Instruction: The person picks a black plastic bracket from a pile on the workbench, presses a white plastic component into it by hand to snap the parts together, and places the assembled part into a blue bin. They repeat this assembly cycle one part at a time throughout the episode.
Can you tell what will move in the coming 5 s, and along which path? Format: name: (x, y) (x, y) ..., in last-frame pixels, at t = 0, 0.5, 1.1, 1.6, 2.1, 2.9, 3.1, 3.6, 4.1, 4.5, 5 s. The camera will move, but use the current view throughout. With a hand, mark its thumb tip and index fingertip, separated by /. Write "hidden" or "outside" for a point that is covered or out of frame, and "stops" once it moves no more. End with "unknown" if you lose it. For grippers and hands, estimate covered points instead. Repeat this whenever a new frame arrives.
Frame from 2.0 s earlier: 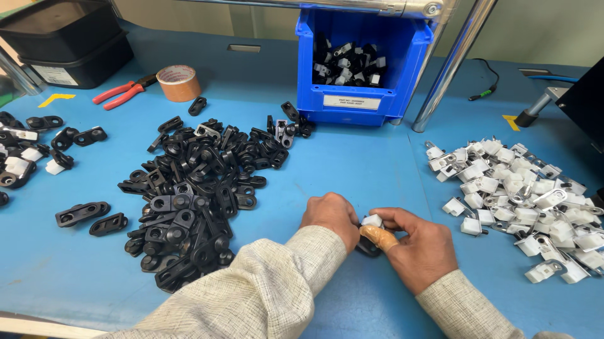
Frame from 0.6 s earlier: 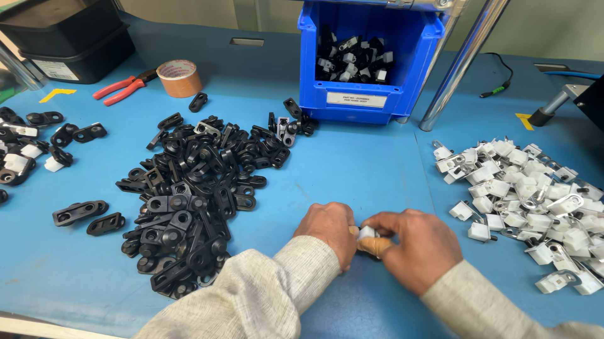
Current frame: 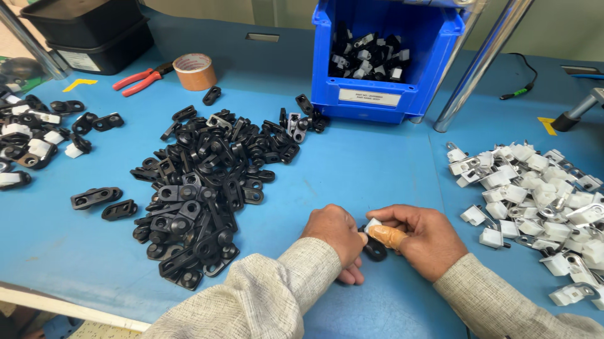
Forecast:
black plastic bracket: (373, 248) (377, 245) (368, 226) (368, 228) (366, 232) (371, 238) (368, 236) (370, 240) (370, 239) (366, 236) (365, 230)
white plastic component with metal tab: (373, 226) (375, 224) (377, 222) (377, 225) (371, 225) (372, 241) (369, 238) (370, 239) (369, 237) (366, 233) (363, 233)
left hand: (363, 235)/(359, 245) (376, 237)/(354, 222) (378, 241)/(350, 233) (370, 244)/(368, 224) (374, 247)/(359, 223) (379, 257)/(372, 228) (376, 253)/(370, 229) (374, 253)/(368, 235) (376, 247)/(365, 231) (372, 244)/(357, 230) (372, 240)/(365, 225)
right hand: (379, 234)/(370, 220) (381, 233)/(373, 210) (381, 233)/(375, 210) (380, 233)/(380, 215) (383, 225)/(378, 220) (393, 244)/(382, 239) (394, 253)/(383, 238) (394, 252)/(383, 237) (398, 249)/(382, 237) (394, 242)/(380, 234) (388, 218)/(377, 223)

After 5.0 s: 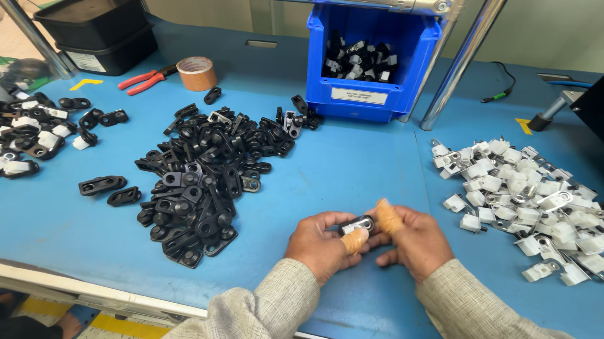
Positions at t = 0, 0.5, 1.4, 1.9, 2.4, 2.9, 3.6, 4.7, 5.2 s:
black plastic bracket: (357, 225) (360, 226) (358, 224) (358, 222) (360, 209) (353, 214) (370, 227) (363, 226) (367, 222)
white plastic component with metal tab: (355, 228) (361, 227) (361, 227) (361, 223) (359, 210) (353, 215) (370, 228) (363, 227) (367, 222)
left hand: (363, 233)/(357, 221) (365, 231)/(360, 225) (364, 234)/(358, 229) (364, 227)/(364, 231) (361, 218)/(365, 222) (355, 216)/(358, 227) (373, 236)/(368, 236) (371, 231)/(361, 234) (358, 228)/(363, 231)
right hand: (379, 213)/(369, 219) (383, 209)/(370, 215) (377, 218)/(368, 219) (369, 216)/(365, 221) (373, 211)/(370, 223) (372, 240)/(362, 225) (382, 211)/(380, 219) (386, 238)/(374, 226) (390, 226)/(384, 206)

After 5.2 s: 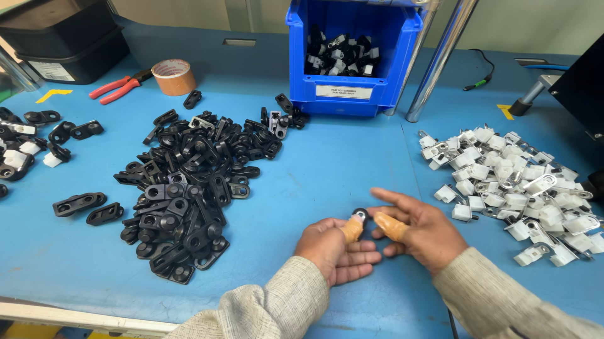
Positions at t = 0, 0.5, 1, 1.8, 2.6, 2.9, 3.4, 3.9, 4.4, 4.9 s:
black plastic bracket: hidden hidden hidden hidden (313, 218) (314, 234) (323, 240) (359, 239) (347, 231) (360, 240)
white plastic component with metal tab: (445, 194) (445, 194) (441, 189) (435, 182) (402, 207) (394, 209) (383, 216) (366, 222) (357, 228) (356, 220)
left hand: (351, 224)/(356, 226) (363, 250)/(355, 231) (313, 238)/(307, 229) (221, 189)/(213, 169) (302, 214)/(299, 212) (309, 236)/(293, 226) (324, 237)/(314, 232) (349, 233)/(342, 232) (340, 227)/(339, 227) (354, 226)/(338, 235)
right hand: (383, 220)/(375, 200) (383, 226)/(375, 218) (400, 145)/(397, 138) (435, 190)/(442, 176) (394, 217)/(399, 195) (395, 221)/(397, 198) (383, 224)/(383, 200) (366, 234)/(372, 214) (370, 243)/(360, 219) (356, 229)/(355, 207)

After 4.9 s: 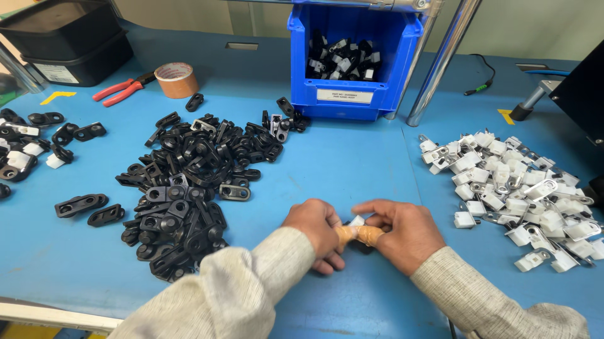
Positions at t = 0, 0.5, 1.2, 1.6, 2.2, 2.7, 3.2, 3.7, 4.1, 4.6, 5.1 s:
black plastic bracket: (361, 244) (354, 241) (345, 232) (349, 228) (349, 231) (349, 237) stops
white plastic component with metal tab: (357, 223) (356, 222) (353, 223) (358, 221) (356, 227) (347, 237) stops
left hand: (354, 230)/(338, 239) (346, 228)/(343, 242) (357, 241)/(340, 219) (363, 245)/(353, 215) (358, 254)/(351, 219) (353, 253)/(350, 226) (352, 247)/(346, 223) (352, 248)/(345, 226) (352, 253)/(347, 232) (350, 247)/(344, 223) (351, 247)/(343, 229)
right hand: (356, 233)/(356, 211) (365, 228)/(356, 213) (356, 231)/(352, 210) (360, 230)/(362, 210) (361, 236)/(361, 224) (359, 237)/(359, 240) (371, 248)/(364, 228) (372, 236)/(366, 236) (368, 242)/(359, 239) (365, 255)/(361, 238) (376, 248)/(360, 239)

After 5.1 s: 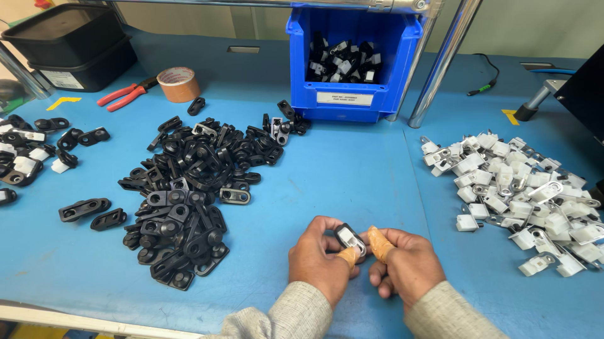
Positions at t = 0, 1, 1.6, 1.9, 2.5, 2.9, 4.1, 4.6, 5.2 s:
white plastic component with metal tab: (348, 239) (353, 230) (355, 228) (352, 231) (359, 249) (360, 249) (361, 247) (360, 246) (358, 236)
left hand: (353, 250)/(344, 231) (343, 233)/(352, 235) (353, 236)/(351, 233) (358, 237)/(362, 231) (369, 252)/(360, 239) (371, 260)/(353, 248) (366, 255)/(354, 251) (362, 255)/(349, 242) (361, 240)/(358, 244)
right hand: (378, 251)/(362, 242) (378, 215)/(372, 226) (374, 227)/(364, 228) (363, 227)/(357, 234) (369, 230)/(362, 233) (366, 232)/(365, 235) (376, 230)/(372, 237) (377, 235)/(370, 236) (370, 221)/(367, 226)

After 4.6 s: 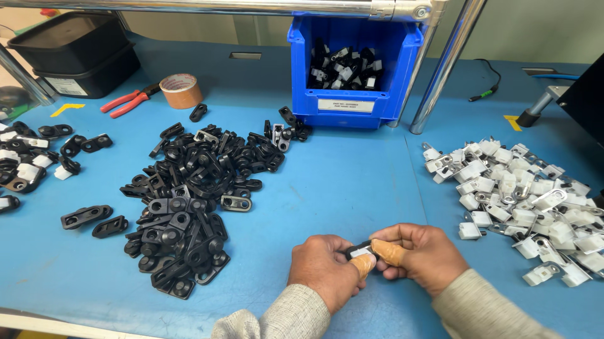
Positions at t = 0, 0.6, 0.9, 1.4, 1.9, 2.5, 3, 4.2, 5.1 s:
black plastic bracket: (360, 249) (355, 241) (361, 236) (361, 233) (361, 228) (366, 230) (360, 98) hidden hidden
white plastic component with metal tab: (361, 252) (359, 242) (365, 233) (364, 231) (363, 226) (366, 228) (358, 107) hidden hidden
white plastic component with metal tab: (469, 230) (469, 230) (469, 230) (469, 230) (469, 230) (469, 230) (469, 230) (469, 230) (419, 224)
left hand: (364, 262)/(351, 248) (363, 246)/(359, 250) (363, 237)/(362, 246) (360, 239)/(362, 245) (361, 228)/(361, 245) (366, 245)/(358, 232) (341, 261)/(337, 253) (255, 192)/(249, 179) (331, 250)/(320, 229)
right hand: (379, 241)/(372, 242) (371, 227)/(369, 232) (386, 218)/(376, 224) (379, 236)/(374, 234) (369, 277)/(363, 245) (385, 238)/(377, 222) (400, 115)/(398, 98) (497, 113)/(503, 94) (419, 235)/(413, 217)

